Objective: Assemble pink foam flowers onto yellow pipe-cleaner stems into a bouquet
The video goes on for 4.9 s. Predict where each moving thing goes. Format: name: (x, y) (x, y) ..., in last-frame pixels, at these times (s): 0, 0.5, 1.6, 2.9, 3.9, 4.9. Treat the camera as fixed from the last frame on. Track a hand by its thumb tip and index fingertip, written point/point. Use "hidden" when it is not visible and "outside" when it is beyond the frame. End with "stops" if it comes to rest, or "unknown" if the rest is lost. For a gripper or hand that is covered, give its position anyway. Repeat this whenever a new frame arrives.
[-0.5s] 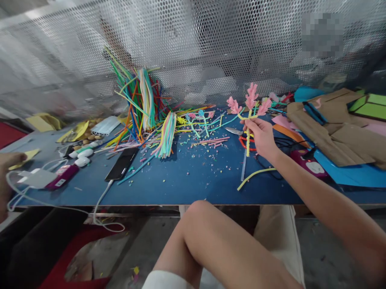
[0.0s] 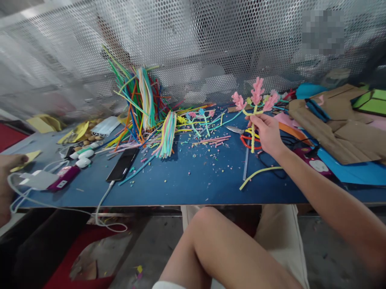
pink flower sprig with yellow stem: (255, 108) (256, 104) (248, 113) (239, 117) (224, 112) (247, 108)
right hand: (250, 117)/(247, 121) (251, 114)/(248, 118) (243, 121)/(240, 124) (242, 124)/(242, 124) (229, 139)/(233, 148) unknown

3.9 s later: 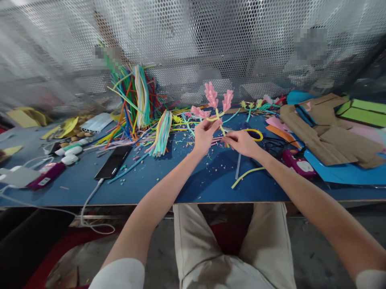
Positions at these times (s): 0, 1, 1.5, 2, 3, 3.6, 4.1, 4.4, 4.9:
pink flower sprig with yellow stem: (217, 112) (239, 110) (248, 109) stops
left hand: (221, 122)/(219, 118) (197, 117)/(199, 115) (166, 122)/(166, 120) (175, 132)/(176, 132) (176, 127)/(176, 128) (203, 117)/(207, 117) (230, 140)/(239, 138) (204, 132)/(205, 133) (201, 139)/(201, 141)

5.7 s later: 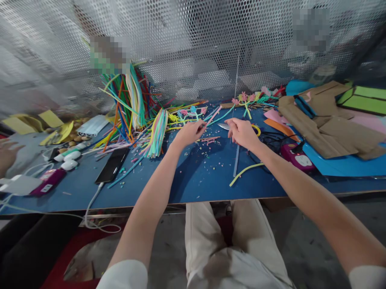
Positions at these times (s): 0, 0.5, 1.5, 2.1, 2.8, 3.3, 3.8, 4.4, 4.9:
thin metal wire: (237, 80) (244, 78) (252, 81) (258, 86) (261, 88) (260, 90) hidden hidden (199, 84)
short pink pipe cleaner: (212, 117) (219, 126) (216, 135) (197, 98) (212, 130) (209, 133) (210, 135) (206, 126) (216, 119)
left hand: (205, 129)/(206, 127) (208, 133)/(210, 132) (208, 132)/(209, 131) (199, 116)/(199, 118) (218, 131)/(218, 133) (216, 132)/(218, 135) (218, 135)/(218, 138) (217, 137)/(218, 139) (215, 141)/(217, 144)
right hand: (227, 121)/(224, 127) (230, 119)/(229, 127) (229, 120)/(227, 123) (226, 125)/(224, 123) (225, 122)/(226, 122) (221, 128)/(223, 128) (224, 126)/(225, 126) (221, 129)/(219, 130) (219, 131)/(218, 133)

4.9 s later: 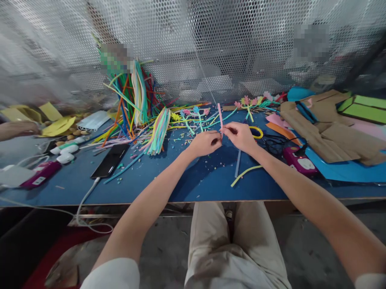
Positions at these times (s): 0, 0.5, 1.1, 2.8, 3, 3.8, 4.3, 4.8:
thin metal wire: (206, 82) (239, 73) (223, 74) (214, 92) (214, 93) (216, 102) (216, 107) (201, 145)
short pink pipe cleaner: (220, 117) (210, 129) stops
yellow pipe cleaner: hidden hidden hidden hidden (146, 74) (223, 121) (207, 139) (200, 139)
bundle of pastel pipe cleaners: (159, 130) (159, 130) (162, 120) (174, 127) stops
left hand: (218, 141)/(219, 144) (196, 127)/(195, 134) (167, 124)/(165, 126) unknown
right hand: (222, 129)/(221, 132) (234, 119)/(231, 123) (232, 122)/(230, 126) (228, 124)/(226, 128) (227, 125)/(225, 128) (229, 126)/(222, 126) (226, 129)/(223, 131) (223, 132)/(225, 141)

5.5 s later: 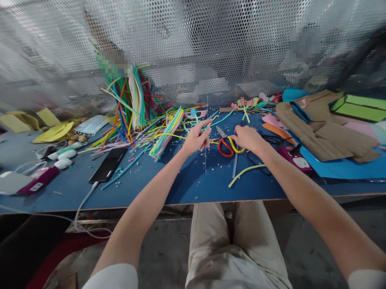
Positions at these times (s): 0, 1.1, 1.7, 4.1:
thin metal wire: (206, 135) (195, 154) stops
bundle of pastel pipe cleaners: (167, 133) (171, 127) (174, 126) hidden
left hand: (212, 129)/(214, 123) (173, 122)/(171, 126) (175, 128)/(172, 130) unknown
right hand: (232, 135)/(238, 133) (247, 135)/(253, 130) (242, 128)/(253, 123) (243, 132)/(248, 126)

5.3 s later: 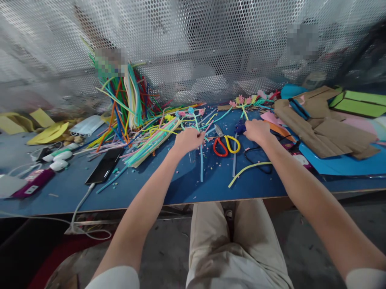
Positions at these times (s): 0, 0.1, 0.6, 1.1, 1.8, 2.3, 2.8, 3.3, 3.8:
dark blue glue gun with glue stick: (241, 128) (240, 128) (243, 128) (253, 102) (240, 112) (233, 119) (234, 119) (240, 113) (252, 109)
right hand: (245, 132)/(248, 127) (245, 132)/(248, 127) (244, 132)/(252, 121) (251, 116)/(258, 102) (231, 114)/(235, 121) (224, 121)/(232, 131) (224, 121)/(234, 131) (228, 114)/(233, 125) (231, 109)/(234, 110)

